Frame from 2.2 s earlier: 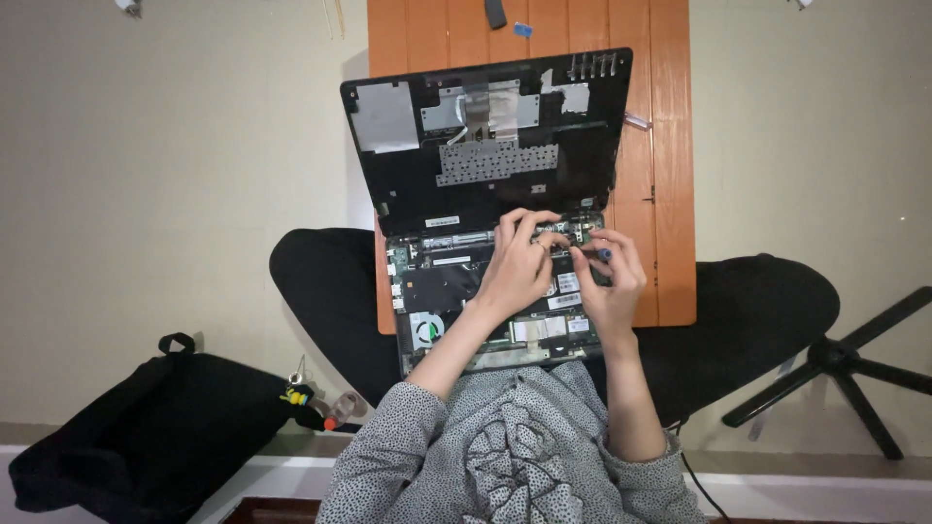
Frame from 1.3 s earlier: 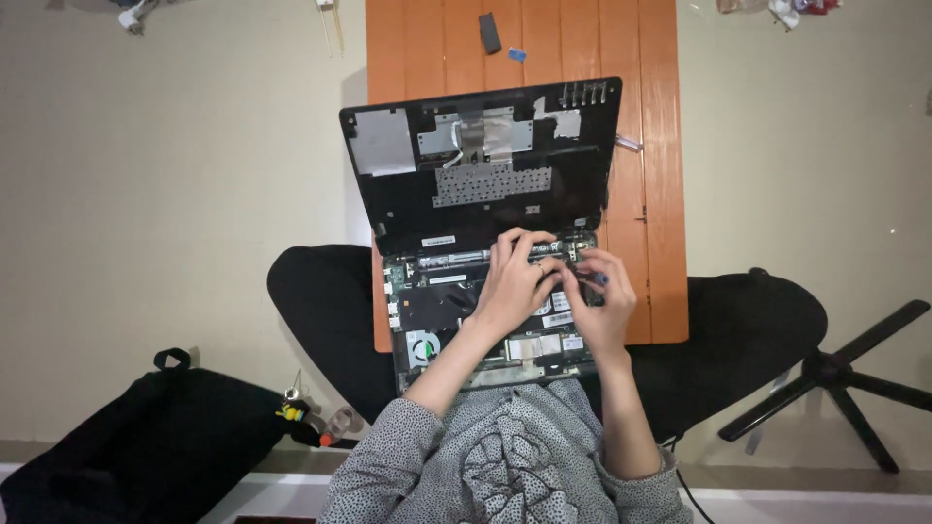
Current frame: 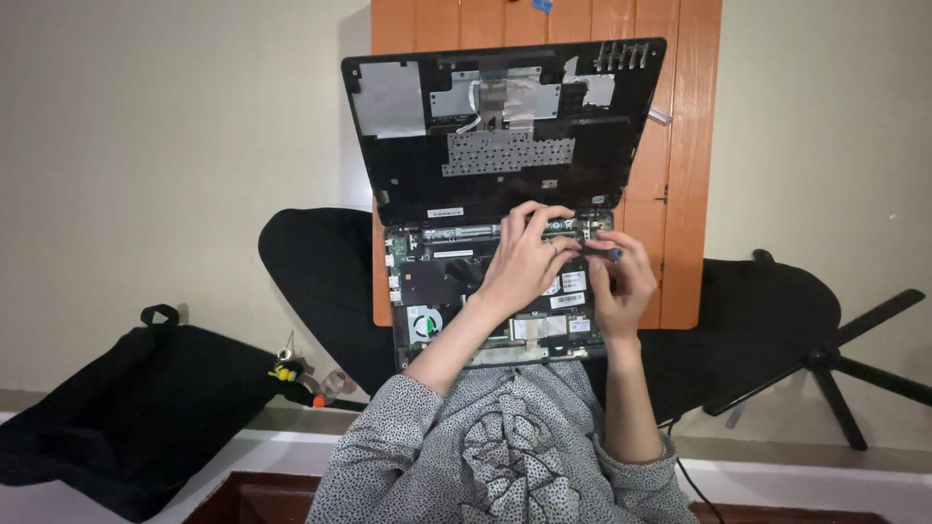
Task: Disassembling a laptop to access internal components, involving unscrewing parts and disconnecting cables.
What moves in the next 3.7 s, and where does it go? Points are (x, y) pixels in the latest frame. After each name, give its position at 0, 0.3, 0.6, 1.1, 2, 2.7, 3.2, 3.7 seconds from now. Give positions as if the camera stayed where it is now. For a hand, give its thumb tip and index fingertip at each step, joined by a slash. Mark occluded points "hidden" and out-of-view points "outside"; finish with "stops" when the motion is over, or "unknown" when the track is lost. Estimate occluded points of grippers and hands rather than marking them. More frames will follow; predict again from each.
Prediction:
left hand: (570, 253)/(573, 248) (569, 253)/(574, 248) (570, 250)/(572, 245) (569, 258)/(572, 250) (550, 245)/(572, 241) (553, 247)/(567, 248) (553, 248)/(569, 245) (776, 490)/(868, 516)
right hand: (592, 254)/(590, 247) (587, 251)/(587, 247) (582, 246)/(589, 242) stops

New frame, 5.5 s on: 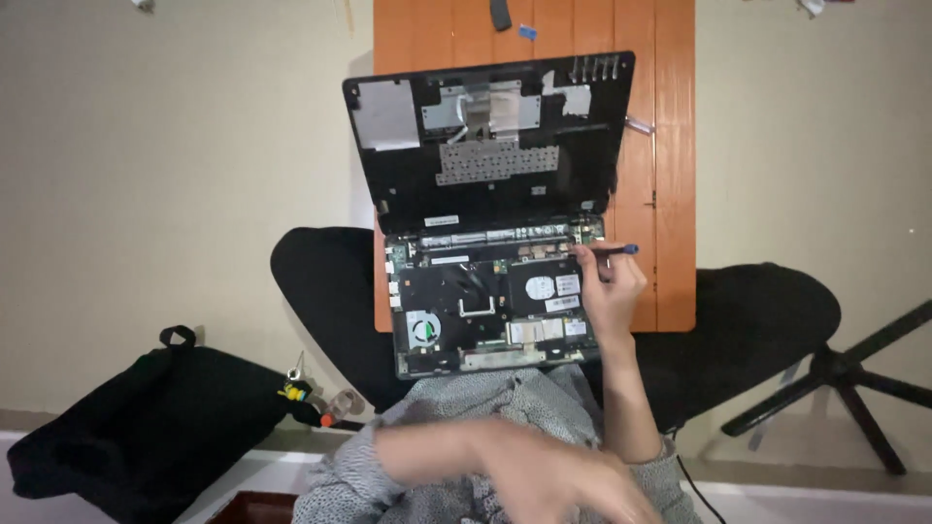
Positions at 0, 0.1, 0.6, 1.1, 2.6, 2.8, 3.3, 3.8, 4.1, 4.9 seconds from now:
small screwdriver with blue cap: (612, 250) (613, 248) (636, 261) (658, 270) (670, 294) (670, 293) (676, 296) (624, 295) stops
right hand: (579, 250)/(585, 248) (583, 248)/(588, 247) (614, 245)/(606, 244) (641, 248)/(641, 244) (649, 269)/(660, 266) (651, 268)/(661, 266) (661, 265)/(668, 264) (607, 273)/(608, 273) (616, 270)/(619, 270) (616, 276)/(617, 276)

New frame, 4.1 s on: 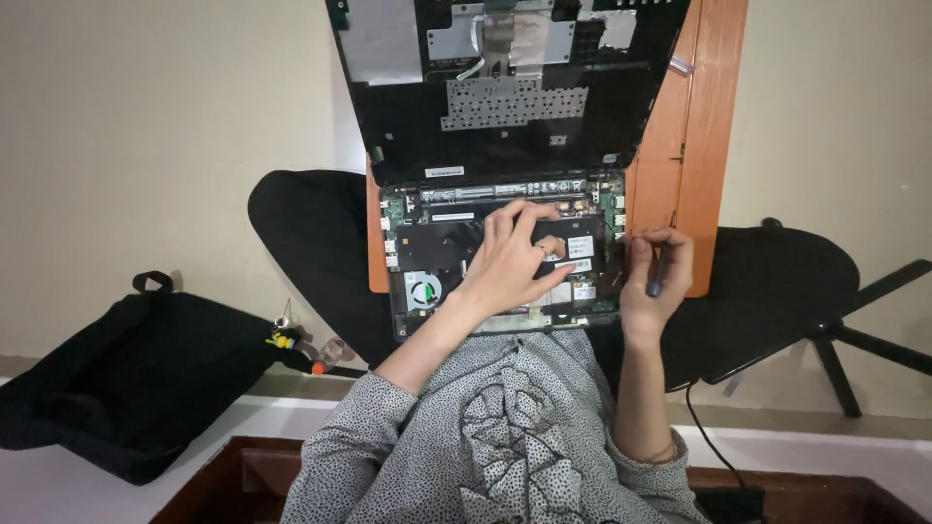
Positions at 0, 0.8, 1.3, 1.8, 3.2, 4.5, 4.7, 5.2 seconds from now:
small screwdriver with blue cap: (657, 266) (650, 268) (646, 273) (571, 297) (587, 302) (600, 294) stops
left hand: (567, 268)/(555, 253) (567, 275)/(555, 261) (569, 268)/(561, 262) (511, 212)/(518, 203) (535, 274)/(534, 271) (540, 285)/(534, 280) (542, 283)/(536, 276) (542, 263)/(531, 269)
right hand: (643, 237)/(648, 237) (641, 242)/(643, 243) (637, 246)/(639, 248) (556, 275)/(555, 273) (567, 271)/(572, 274) (581, 275)/(573, 286) stops

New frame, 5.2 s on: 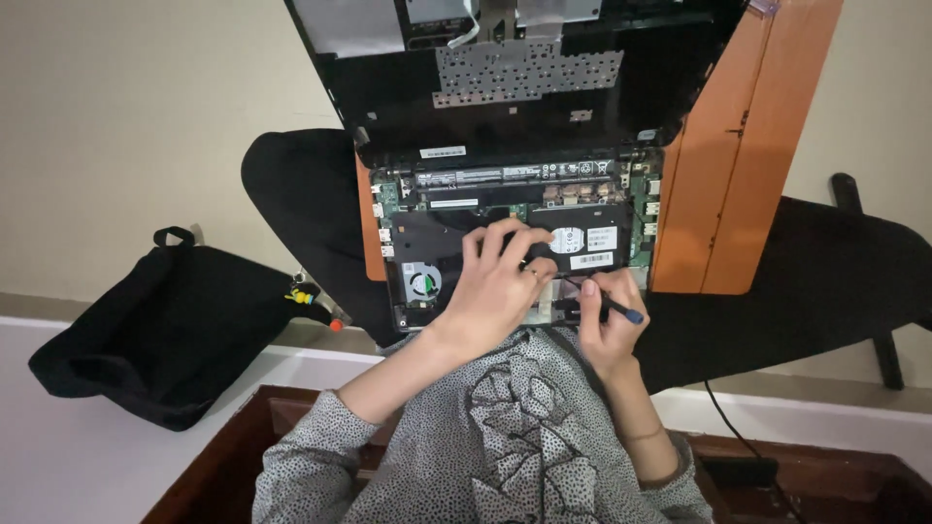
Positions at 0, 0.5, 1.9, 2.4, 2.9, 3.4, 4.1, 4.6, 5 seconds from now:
small screwdriver with blue cap: (613, 304) (627, 310) (605, 316) (606, 318) (609, 315) (611, 315) (613, 319) (603, 321) (597, 325)
white flat ribbon cable: (562, 293) (572, 292) (581, 288) (579, 291) (578, 292) (581, 292) (581, 295) (577, 291) hidden
left hand: (548, 271)/(536, 276) (572, 256)/(565, 264) (521, 287)/(523, 274) (520, 299)/(519, 276) (534, 293)/(527, 277) (571, 274)/(559, 281) (569, 285)/(571, 278) (545, 280)/(539, 275) (547, 279)/(538, 278)
right hand: (595, 281)/(585, 289) (616, 291)/(603, 290) (574, 300)/(585, 297) (581, 298)/(589, 296) (581, 299)/(589, 296) (582, 299)/(592, 295) (581, 299)/(593, 294) (580, 300)/(580, 297) (575, 303)/(564, 295)

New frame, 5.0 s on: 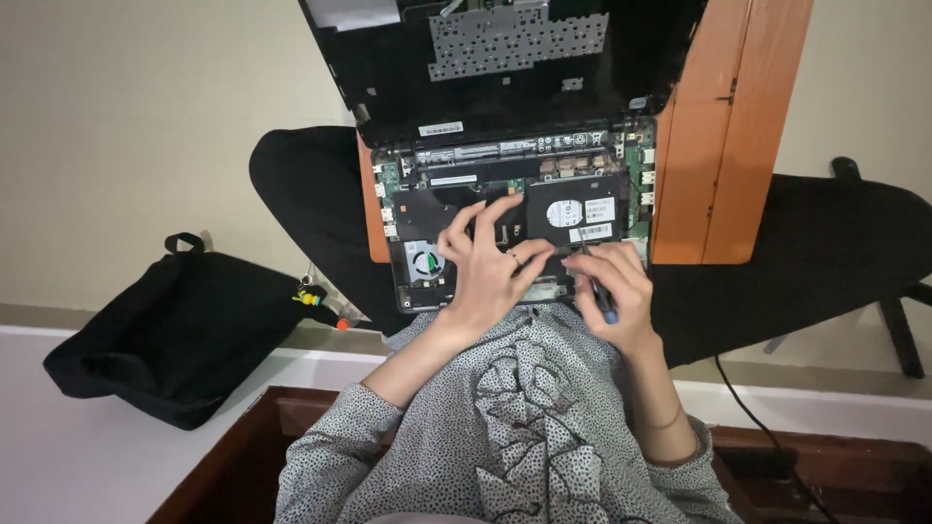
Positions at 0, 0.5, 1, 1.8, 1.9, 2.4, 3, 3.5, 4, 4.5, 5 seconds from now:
small screwdriver with blue cap: (600, 293) (610, 303) (606, 286) (604, 283) (605, 283) (606, 281) (605, 282) (603, 282) (611, 279) stops
left hand: (549, 249)/(540, 248) (548, 250)/(539, 250) (550, 251)/(539, 250) (546, 248)/(541, 252) (546, 248)/(541, 252) (546, 248)/(540, 250) (547, 249)/(540, 253) (544, 250)/(537, 257) (547, 250)/(538, 253) (550, 249)/(524, 236) (556, 250)/(524, 234)
right hand: (578, 273)/(566, 264) (584, 287)/(562, 272) (580, 263)/(584, 266) (580, 261)/(580, 263) (581, 260)/(582, 263) (584, 259)/(582, 264) (582, 260)/(581, 264) (582, 260)/(580, 263) (589, 257)/(589, 263) stops

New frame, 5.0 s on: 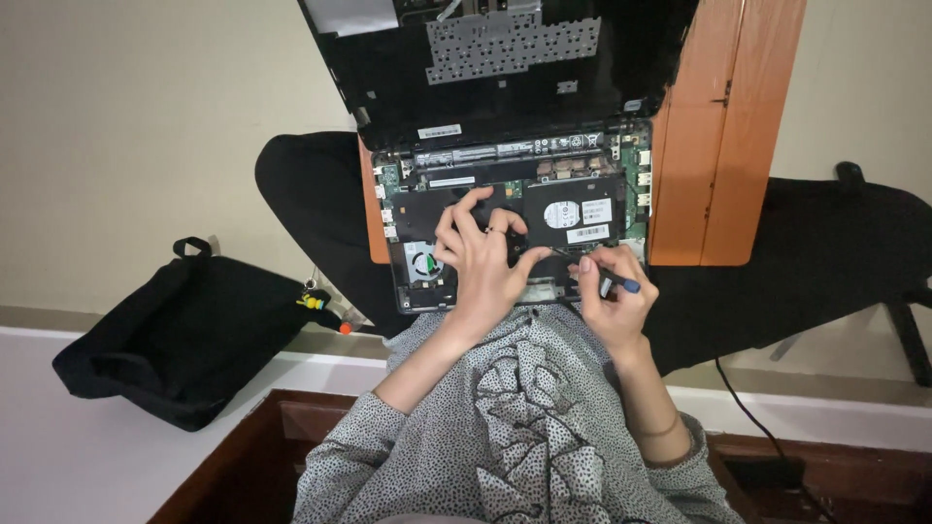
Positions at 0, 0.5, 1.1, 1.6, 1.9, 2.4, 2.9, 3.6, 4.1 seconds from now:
small screwdriver with blue cap: (609, 275) (608, 271) (608, 270) (603, 270) (598, 268) (591, 264) (577, 259) stops
left hand: (552, 250)/(519, 234) (549, 249)/(521, 233) (548, 246)/(523, 230) (546, 246)/(523, 229) (536, 247)/(526, 228) (548, 258)/(544, 250) (542, 250)/(540, 249) stops
right hand: (588, 253)/(587, 262) (585, 249)/(584, 260) (586, 249)/(584, 260) (581, 249)/(581, 260) (574, 248)/(578, 258) (565, 248)/(578, 267) (553, 253)/(560, 254) stops

